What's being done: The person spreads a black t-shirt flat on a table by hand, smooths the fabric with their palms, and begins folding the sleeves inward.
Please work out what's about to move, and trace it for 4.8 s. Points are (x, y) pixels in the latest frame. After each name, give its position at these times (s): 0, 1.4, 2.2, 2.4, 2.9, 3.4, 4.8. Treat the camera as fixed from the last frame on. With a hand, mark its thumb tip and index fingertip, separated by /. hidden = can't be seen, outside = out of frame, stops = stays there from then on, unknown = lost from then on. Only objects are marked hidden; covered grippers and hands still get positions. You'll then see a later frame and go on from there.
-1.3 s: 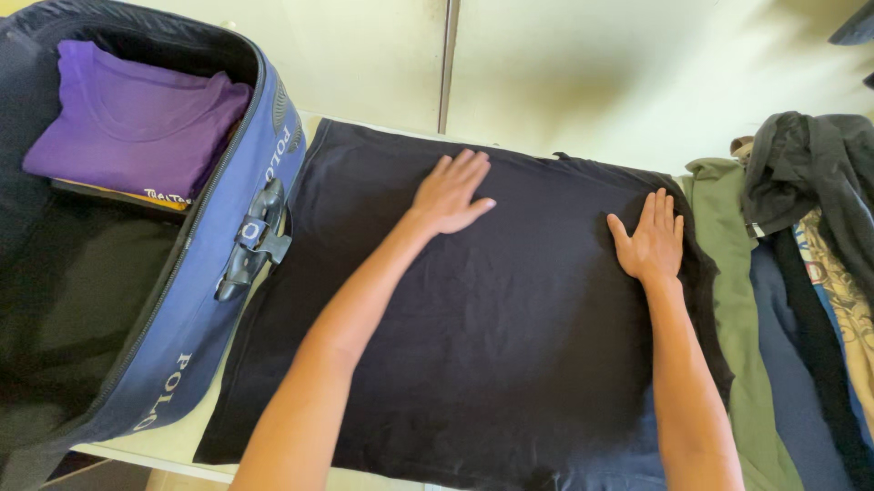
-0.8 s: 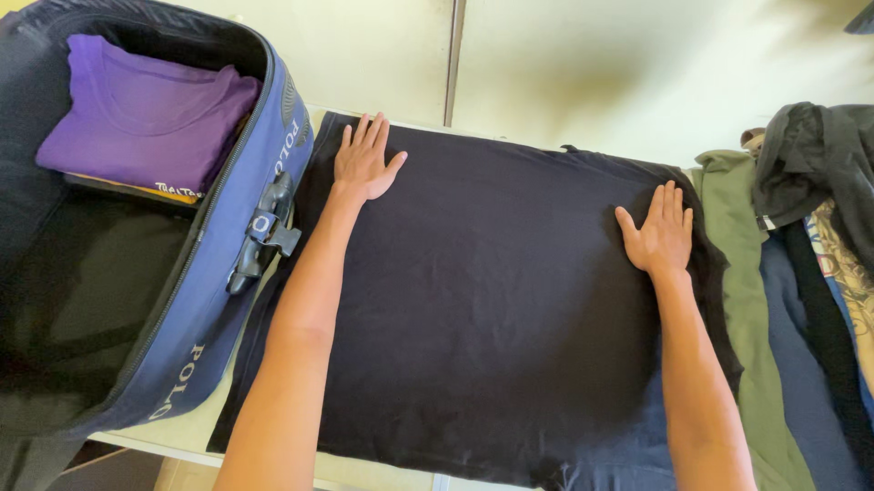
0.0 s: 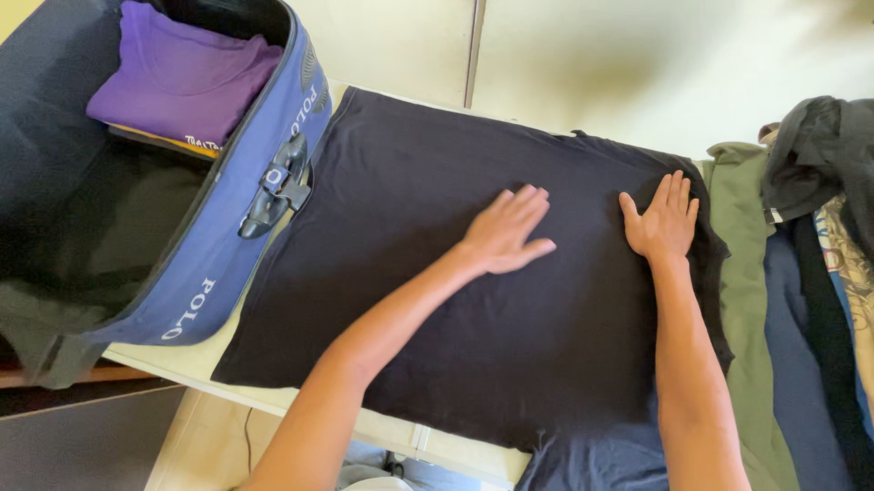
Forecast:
left hand: (549, 245)/(541, 200) (394, 179)/(371, 140) (392, 177)/(371, 139) (390, 177)/(370, 140) (566, 306)/(558, 260) (468, 266)/(459, 222) (375, 232)/(356, 188)
right hand: (623, 196)/(673, 175) (409, 261)/(429, 220) (615, 296)/(665, 272) (612, 296)/(661, 270) (615, 297)/(666, 271) (617, 290)/(666, 264) (499, 315)/(535, 279)

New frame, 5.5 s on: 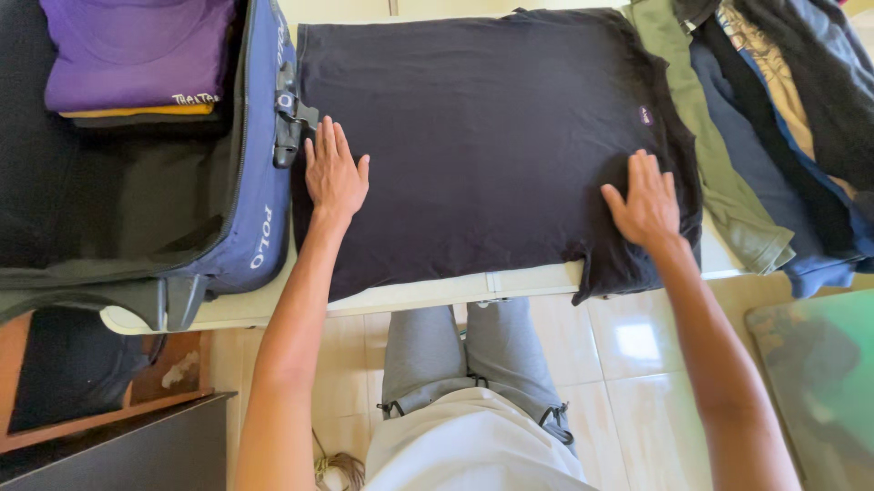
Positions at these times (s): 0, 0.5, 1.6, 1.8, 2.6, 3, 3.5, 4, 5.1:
left hand: (371, 155)/(335, 120) (528, 223)/(507, 177) (355, 253)/(316, 218) (405, 235)/(373, 198) (455, 244)/(439, 202) (436, 173)/(414, 133) (431, 167)/(408, 129) (431, 163)/(409, 126) (381, 73)/(352, 45)
right hand: (604, 187)/(638, 150) (526, 212)/(528, 173) (629, 198)/(660, 165) (579, 205)/(594, 172) (633, 177)/(667, 145) (549, 182)/(566, 147) (473, 187)/(473, 142) (590, 124)/(619, 92) (581, 62)/(602, 33)

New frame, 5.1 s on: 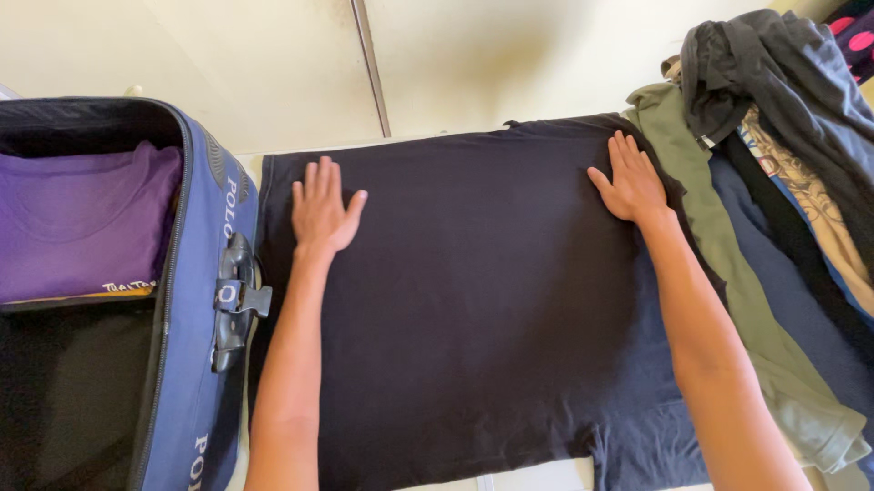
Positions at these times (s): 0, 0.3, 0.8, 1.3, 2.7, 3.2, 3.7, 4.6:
left hand: (363, 193)/(332, 161) (399, 206)/(368, 175) (409, 248)/(380, 210) (413, 295)/(377, 254) (341, 439)/(312, 388) (332, 445)/(303, 393) stops
right hand: (590, 170)/(614, 135) (535, 203)/(548, 170) (547, 239)/(563, 197) (535, 302)/(544, 262) (569, 388)/(584, 335) (646, 371)/(677, 321) (660, 378)/(696, 341) (671, 384)/(698, 347)

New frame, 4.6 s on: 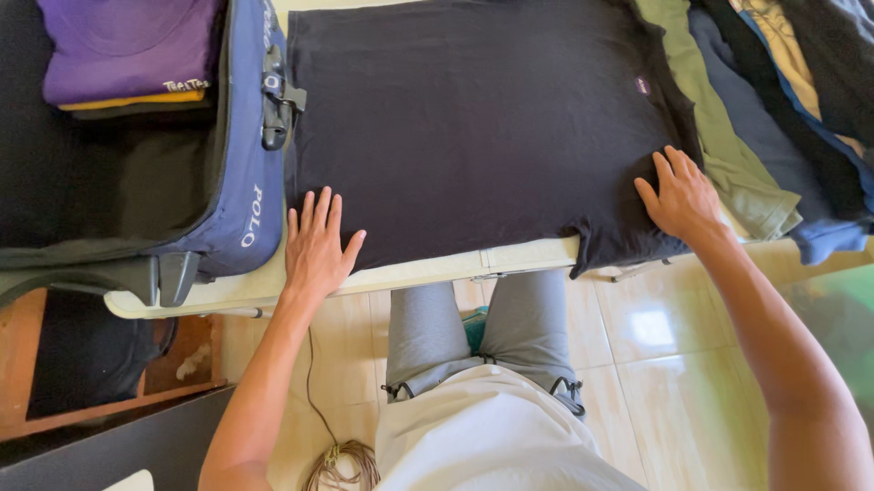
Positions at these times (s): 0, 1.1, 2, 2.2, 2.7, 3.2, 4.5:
left hand: (361, 233)/(334, 196) (408, 233)/(403, 205) (542, 225)/(547, 202) (576, 250)/(580, 233) (575, 282)/(579, 270) (571, 271)/(558, 276) (600, 246)/(600, 242)
right hand: (640, 182)/(662, 152) (645, 212)/(655, 184) (667, 259)/(667, 235) (665, 267)/(668, 250) (672, 267)/(672, 266) (668, 260)/(672, 260) (652, 265)/(650, 246)

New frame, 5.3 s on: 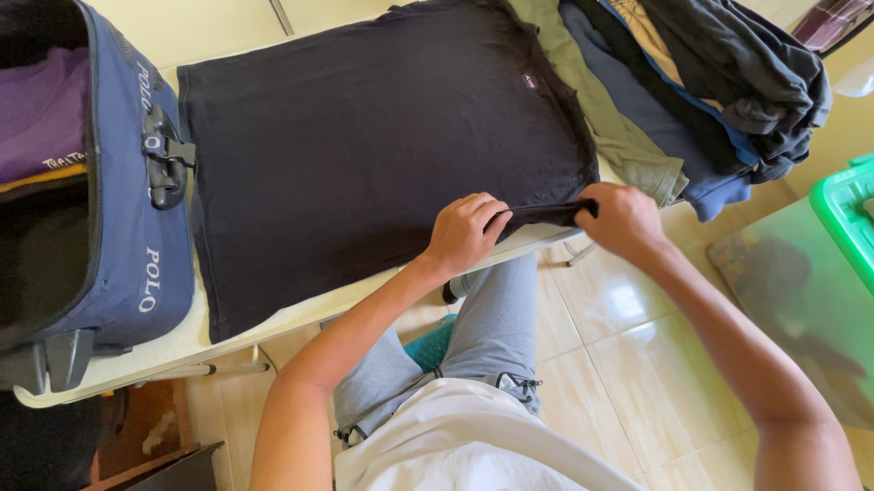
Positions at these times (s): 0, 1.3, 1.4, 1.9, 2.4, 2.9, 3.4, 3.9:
left hand: (510, 213)/(504, 210) (461, 171)/(450, 154) (467, 178)/(456, 157) (492, 224)/(488, 212) (486, 226)/(482, 221) (486, 225)/(480, 227) (491, 210)/(455, 168) (494, 212)/(454, 167)
right hand: (583, 216)/(583, 203) (509, 115)/(514, 100) (508, 115)/(512, 100) (512, 116)/(516, 103) (583, 161)/(586, 153) (592, 164)/(585, 160) (505, 188)/(502, 161) (543, 175)/(553, 135)

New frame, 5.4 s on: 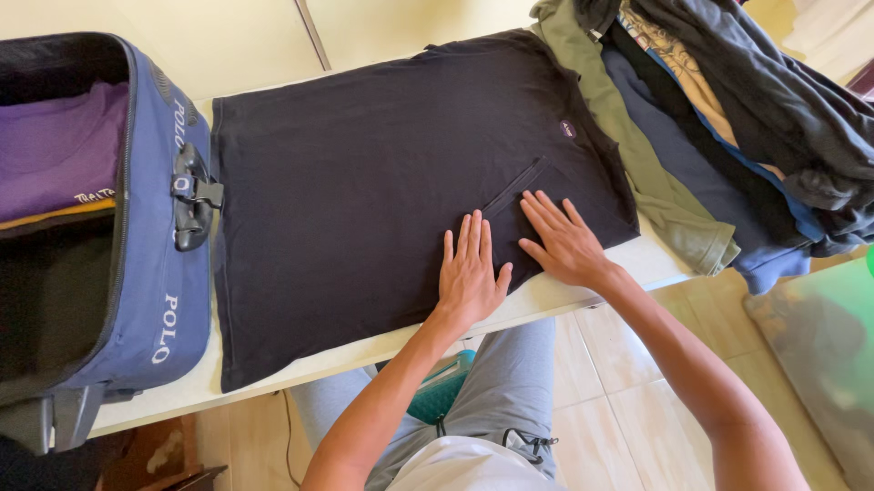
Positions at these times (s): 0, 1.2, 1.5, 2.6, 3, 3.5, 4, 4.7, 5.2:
left hand: (509, 265)/(482, 219) (444, 258)/(413, 219) (342, 276)/(300, 246) (333, 271)/(292, 237) (334, 274)/(292, 239) (339, 275)/(296, 243) (496, 270)/(475, 218) (495, 277)/(485, 230) (494, 278)/(482, 230)
right hand: (523, 243)/(525, 199) (567, 225)/(582, 182) (568, 225)/(584, 182) (522, 215)/(536, 175) (522, 222)/(536, 180) (523, 228)/(538, 185) (503, 257)/(498, 214) (532, 206)/(548, 162) (548, 242)/(563, 194)

